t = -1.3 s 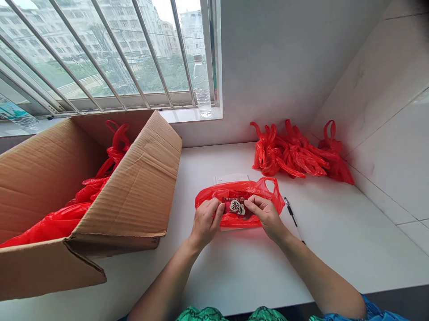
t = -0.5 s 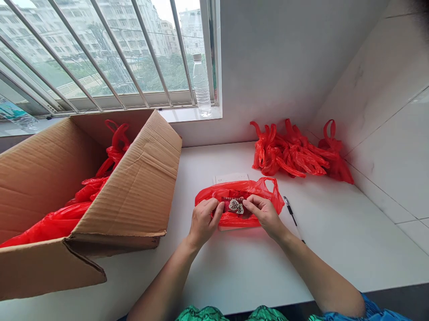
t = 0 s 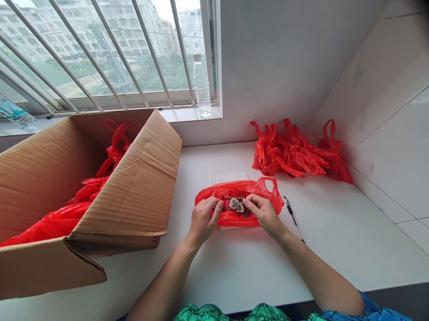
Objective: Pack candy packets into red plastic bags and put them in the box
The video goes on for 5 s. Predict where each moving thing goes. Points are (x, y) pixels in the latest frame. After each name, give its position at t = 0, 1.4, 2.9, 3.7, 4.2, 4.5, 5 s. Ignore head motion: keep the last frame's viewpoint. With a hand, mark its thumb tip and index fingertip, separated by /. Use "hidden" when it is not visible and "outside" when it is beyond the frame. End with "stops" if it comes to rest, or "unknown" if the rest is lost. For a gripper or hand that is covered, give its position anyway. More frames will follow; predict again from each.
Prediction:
left hand: (222, 203)/(220, 214) (232, 214)/(226, 206) (231, 213)/(233, 209) (238, 220)/(235, 202) (237, 219)/(235, 202) (236, 217)/(235, 202) (232, 209)/(232, 205)
right hand: (244, 200)/(244, 209) (239, 208)/(237, 214) (252, 201)/(245, 192) (255, 198)/(249, 188) (254, 198)/(247, 182) (254, 198)/(245, 181) (248, 197)/(245, 185)

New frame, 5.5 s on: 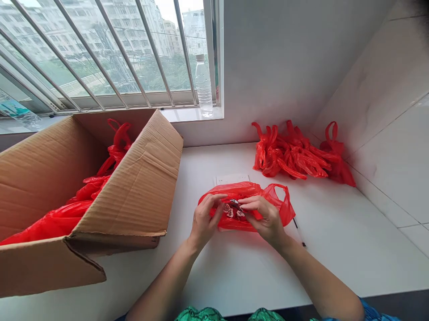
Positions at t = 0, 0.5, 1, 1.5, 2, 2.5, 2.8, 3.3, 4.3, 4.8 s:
small dark candy packet: (234, 205) (230, 227) (230, 253) (234, 218) (232, 213) (241, 198) (241, 195) hidden hidden hidden
red candy packet with white label: hidden hidden hidden hidden hidden hidden hidden (245, 194) (235, 200) (233, 208)
left hand: (223, 204)/(227, 201) (224, 204)/(224, 213) (224, 205)/(220, 216) (233, 214)/(227, 220) (226, 205)/(221, 219) (228, 209)/(231, 203) (229, 211)/(231, 202) (228, 209)/(227, 196) (226, 209)/(225, 191) (229, 210)/(226, 192)
right hand: (246, 211)/(240, 210) (240, 216)/(232, 219) (231, 263)/(231, 244) (230, 229)/(239, 224) (236, 217)/(241, 218) (254, 198)/(246, 191) (255, 198)/(245, 191) (251, 189)/(246, 188) (243, 204)/(239, 195) (237, 213)/(233, 208)

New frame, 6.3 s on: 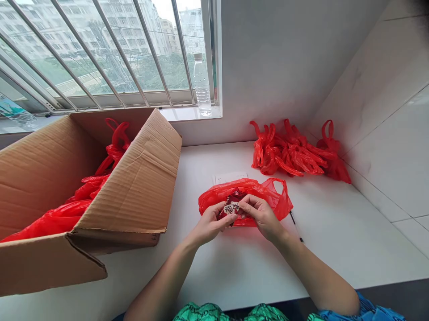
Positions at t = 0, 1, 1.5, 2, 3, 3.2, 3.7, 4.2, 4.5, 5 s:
red candy packet with white label: (231, 210) (237, 206) (243, 192) (236, 192) (236, 192) (236, 192) hidden hidden hidden hidden
red and yellow snack packet: hidden hidden hidden hidden (245, 198) (245, 200) (241, 208) (241, 208) (237, 209) (234, 206)
left hand: (238, 215)/(236, 217) (224, 205)/(222, 199) (228, 210)/(225, 211) (232, 212)/(227, 218) (230, 210)/(231, 207) (230, 210)/(232, 205) (233, 211)/(228, 215) (233, 211)/(228, 215) (228, 205)/(221, 214) (226, 203)/(220, 212)
right hand: (240, 203)/(241, 211) (247, 206)/(257, 213) (249, 192)/(254, 205) (251, 201)/(248, 198) (250, 200)/(245, 190) (251, 196)/(249, 192) (250, 193)/(248, 191) (246, 197)/(244, 205) (239, 208)/(234, 205) (236, 217)/(229, 205)

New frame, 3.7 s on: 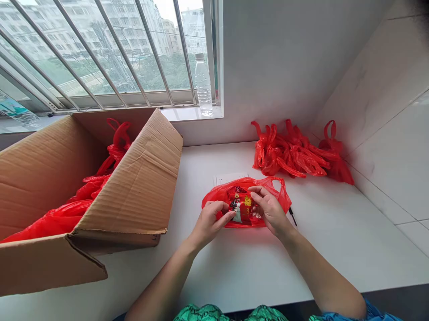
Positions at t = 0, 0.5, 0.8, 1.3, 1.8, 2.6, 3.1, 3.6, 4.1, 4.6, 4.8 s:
red plastic bag: (244, 200) (244, 200) (244, 200) (244, 200) (244, 200) (245, 203) (244, 207) (244, 210) (242, 210) stops
left hand: (234, 212)/(228, 216) (234, 213)/(229, 217) (229, 206)/(222, 215) (227, 204)/(221, 213) (221, 200)/(222, 212) (230, 211)/(226, 217) (229, 211)/(223, 217) (232, 213)/(233, 207) (230, 212)/(227, 193) (231, 210)/(225, 189) (227, 206)/(225, 191)
right hand: (252, 194)/(249, 192) (247, 199)/(245, 206) (241, 210)/(235, 206) (237, 219)/(230, 206) (239, 213)/(232, 202) (258, 196)/(248, 188) (256, 220)/(249, 205) (244, 201)/(249, 202) (242, 199)/(250, 202) (245, 195)/(244, 194) (243, 198)/(241, 194)

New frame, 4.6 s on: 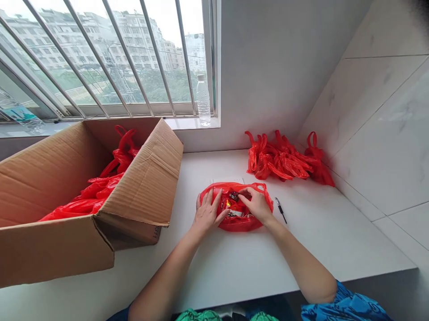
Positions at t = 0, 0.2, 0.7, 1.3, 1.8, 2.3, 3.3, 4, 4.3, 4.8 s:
red plastic bag: (236, 207) (235, 208) (235, 207) (234, 205) (237, 203) (237, 203) (239, 191) (234, 196) (231, 204) (223, 203)
small dark candy packet: (234, 196) (231, 201) (224, 209) (237, 200) (228, 205) (230, 206) hidden hidden hidden hidden
left hand: (226, 211)/(221, 191) (223, 205)/(221, 192) (216, 202)/(217, 209) (202, 192)/(204, 194) (227, 210)/(222, 216) (221, 206)/(220, 218) (205, 173)/(198, 169) (233, 162)/(241, 160) (242, 189)/(239, 166) (218, 178)/(225, 172)
right hand: (239, 196)/(238, 196) (237, 197)/(235, 195) (224, 204)/(228, 212) (240, 195)/(243, 204) (235, 195)/(230, 207) (234, 197)/(237, 210) (282, 157)/(278, 159) (233, 179)/(233, 159) (235, 171)/(226, 178) (228, 185)/(228, 183)

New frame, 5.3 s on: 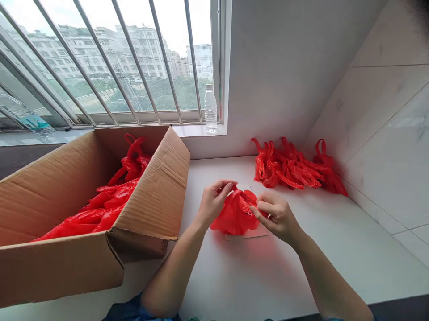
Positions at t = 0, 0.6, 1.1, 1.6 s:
red plastic bag: (236, 213) (243, 220) (238, 219) (238, 219)
left hand: (231, 183)/(236, 185) (234, 214)/(229, 197) (234, 213)/(234, 197) (234, 213)/(233, 200)
right hand: (255, 208)/(268, 221) (264, 232)/(263, 203) (235, 216)/(234, 194) (234, 217)/(233, 198)

